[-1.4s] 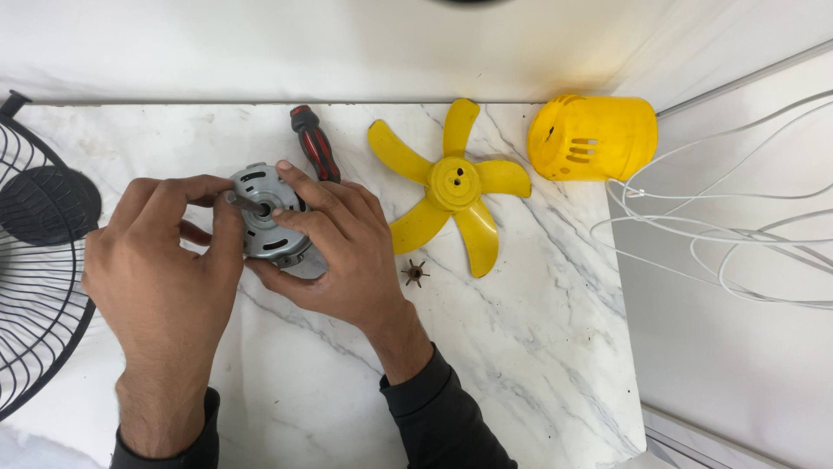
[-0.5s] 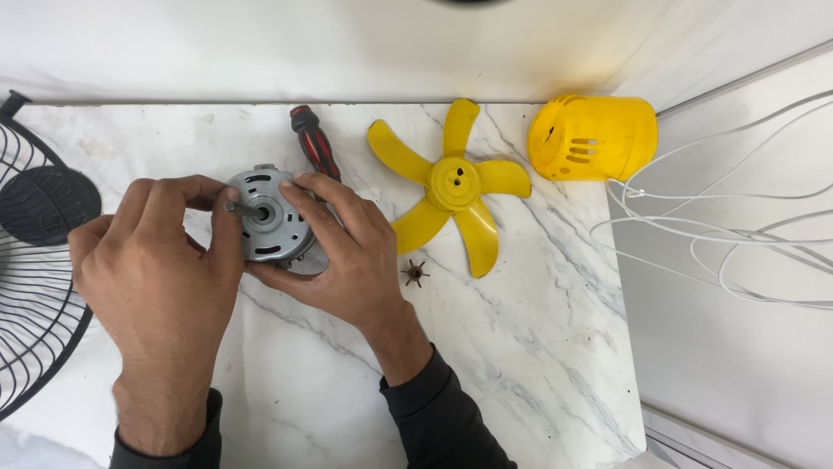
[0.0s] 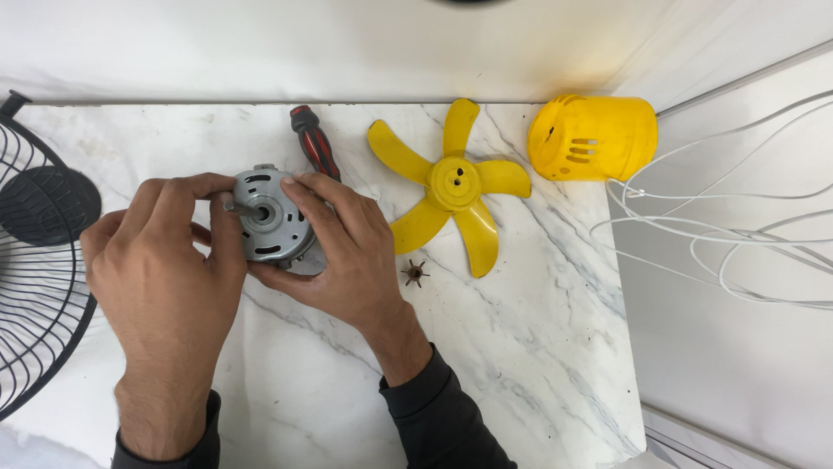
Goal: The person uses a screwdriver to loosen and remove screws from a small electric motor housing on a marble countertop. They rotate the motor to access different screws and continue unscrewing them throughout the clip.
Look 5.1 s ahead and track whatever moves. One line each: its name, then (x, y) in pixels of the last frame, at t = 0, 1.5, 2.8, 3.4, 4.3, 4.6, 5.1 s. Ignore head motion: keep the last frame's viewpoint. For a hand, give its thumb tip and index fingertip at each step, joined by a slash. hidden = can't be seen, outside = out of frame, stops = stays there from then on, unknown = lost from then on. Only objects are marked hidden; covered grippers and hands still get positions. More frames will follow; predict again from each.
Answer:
left hand: (217, 196)/(222, 205) (227, 196)/(203, 215) (228, 196)/(219, 201) (229, 192)/(218, 203) (235, 204)/(223, 207) (238, 195)/(215, 205) (233, 204)/(228, 199)
right hand: (253, 267)/(288, 182) (252, 270)/(292, 183) (252, 270)/(296, 191) (248, 273)/(292, 190) (253, 275)/(289, 192) (249, 276)/(296, 200) (251, 277)/(301, 189)

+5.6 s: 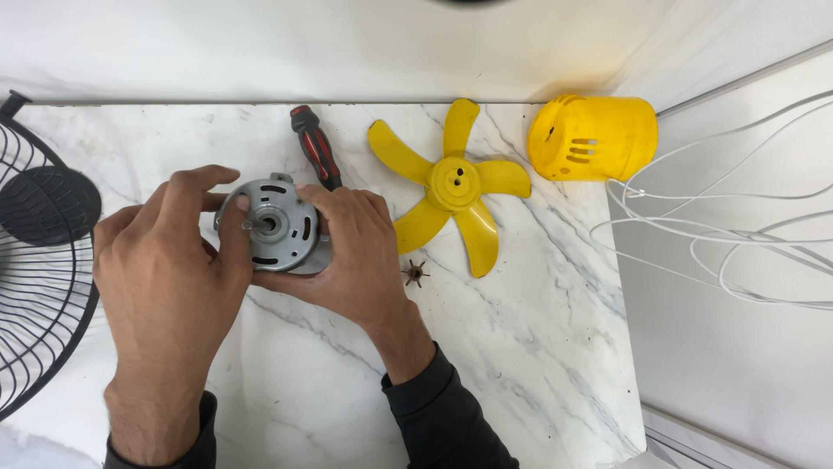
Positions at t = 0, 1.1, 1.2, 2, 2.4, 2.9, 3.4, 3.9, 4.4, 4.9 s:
red and black screwdriver: (319, 154) (319, 154) (319, 154) (320, 169) (337, 166) (349, 169) (353, 169) (402, 157) (387, 159) (383, 163)
left hand: (234, 203)/(223, 192) (239, 205)/(234, 206) (238, 199)/(233, 202) (224, 220)/(230, 197) (220, 212)/(224, 202) (221, 221)/(223, 204) (216, 214)/(209, 211) (250, 226)/(250, 185) (241, 212)/(238, 187) (245, 206)/(247, 195)
right hand: (251, 276)/(301, 194) (247, 276)/(299, 203) (248, 280)/(302, 204) (328, 211)/(336, 181) (335, 203)/(359, 170) (357, 190)/(359, 153) (354, 196)/(366, 150) (408, 174)/(417, 142) (385, 182)/(406, 137) (380, 183)/(404, 142)

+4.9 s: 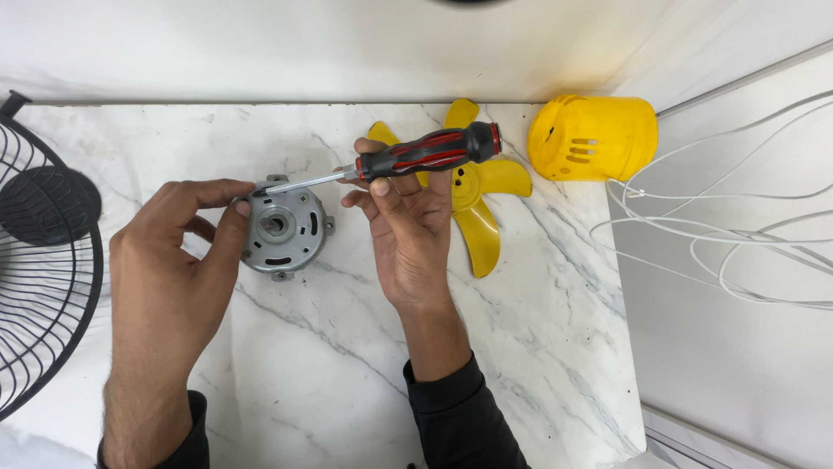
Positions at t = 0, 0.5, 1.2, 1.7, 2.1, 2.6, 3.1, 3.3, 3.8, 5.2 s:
red and black screwdriver: (383, 163) (378, 167) (382, 171) (369, 176) (391, 176) (383, 182) (378, 190) (377, 190) (402, 190) (358, 195)
left hand: (245, 206)/(247, 194) (239, 213)/(226, 207) (249, 218)/(237, 201) (241, 202)/(223, 207) (258, 215)/(253, 202) (259, 204)/(243, 206) (254, 204)/(234, 193) (256, 194)/(242, 192) (258, 215)/(275, 196) (249, 212)/(245, 205)
right hand: (380, 183)/(403, 142) (373, 187)/(390, 148) (375, 188)/(389, 164) (363, 194)/(388, 161) (402, 176)/(419, 139) (400, 180)/(413, 141) (391, 182)/(403, 146) (394, 185)/(403, 150) (427, 168)/(421, 148) (386, 179)/(374, 150)

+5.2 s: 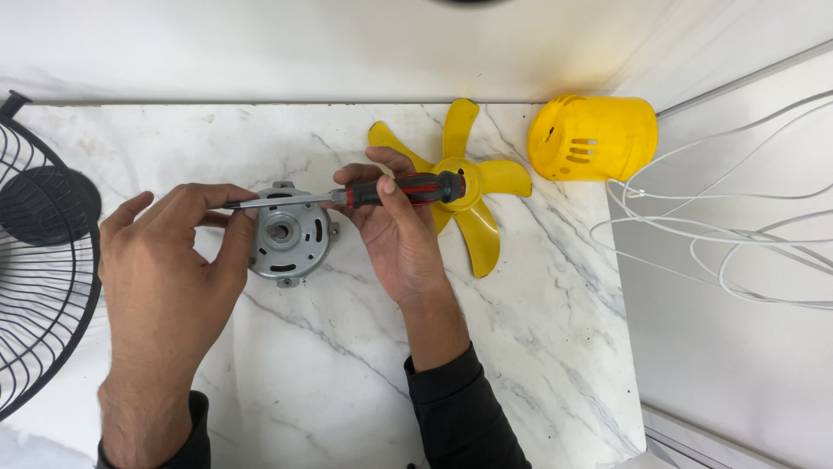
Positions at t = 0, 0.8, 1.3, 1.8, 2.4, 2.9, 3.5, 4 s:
grey metal fan motor: (285, 234) (287, 233) (287, 234) (255, 222) (230, 203) (237, 204) (238, 208) (231, 201)
red and black screwdriver: (357, 195) (372, 173) (382, 177) (401, 174) (380, 178) (391, 175) (398, 178) (399, 187)
left hand: (247, 212)/(243, 206) (246, 212)/(238, 206) (322, 293)/(282, 185) (297, 248)/(239, 168) (263, 224)/(222, 161) (271, 225)/(246, 163) (302, 222)/(252, 169) (278, 205)/(268, 187)
right hand: (385, 179)/(373, 151) (377, 189)/(396, 134) (387, 173)/(403, 127) (413, 170)/(431, 122) (405, 171)/(401, 132) (419, 167)/(413, 131) (428, 166)/(417, 131) (416, 175)/(418, 156)

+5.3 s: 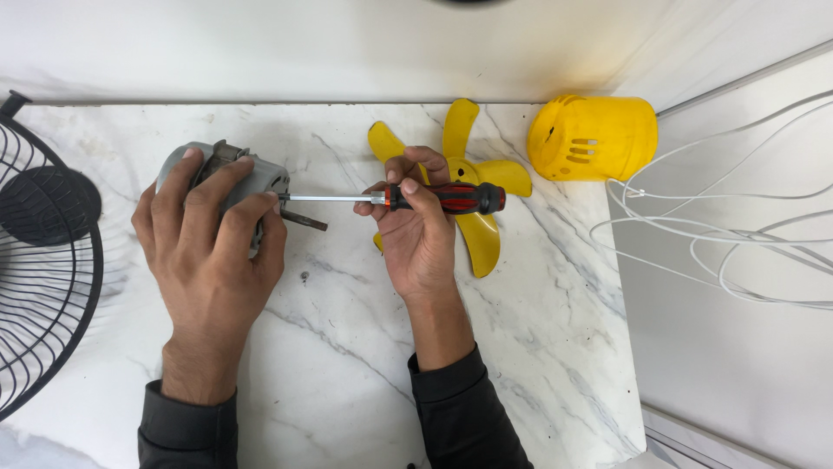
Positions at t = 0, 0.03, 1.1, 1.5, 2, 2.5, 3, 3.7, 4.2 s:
left hand: (269, 202)/(265, 206) (270, 202)/(267, 205) (266, 217)/(274, 211) (273, 205)/(274, 220) (265, 211)/(273, 219) (263, 217)/(271, 220) (257, 219)/(270, 211) (263, 217)/(272, 218) (257, 225)/(272, 214)
right hand: (408, 183)/(409, 155) (408, 183)/(411, 155) (414, 180)/(407, 158) (418, 179)/(411, 156) (422, 179)/(412, 155) (422, 178)/(411, 154) (430, 173)/(416, 150) (437, 172)/(417, 149) (418, 171)/(406, 149)

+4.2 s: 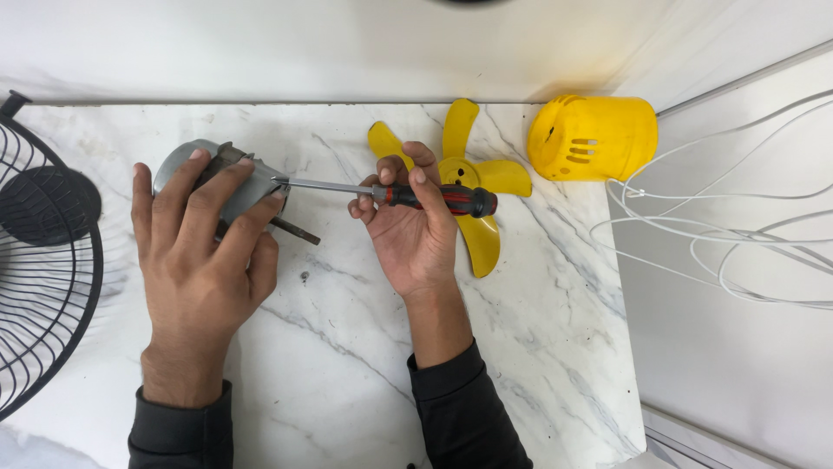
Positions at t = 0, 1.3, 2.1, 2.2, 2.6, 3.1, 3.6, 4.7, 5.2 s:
left hand: (257, 226)/(272, 214) (264, 211)/(270, 207) (265, 212)/(276, 213) (266, 212)/(274, 214) (266, 211)/(275, 212) (260, 215)/(272, 201) (264, 208)/(270, 216) stops
right hand: (419, 172)/(406, 150) (417, 175)/(404, 159) (405, 172)/(393, 158) (405, 173)/(394, 158) (412, 172)/(398, 157) (424, 173)/(401, 157) (435, 173)/(404, 165) (429, 181)/(392, 164) (426, 185)/(388, 166)

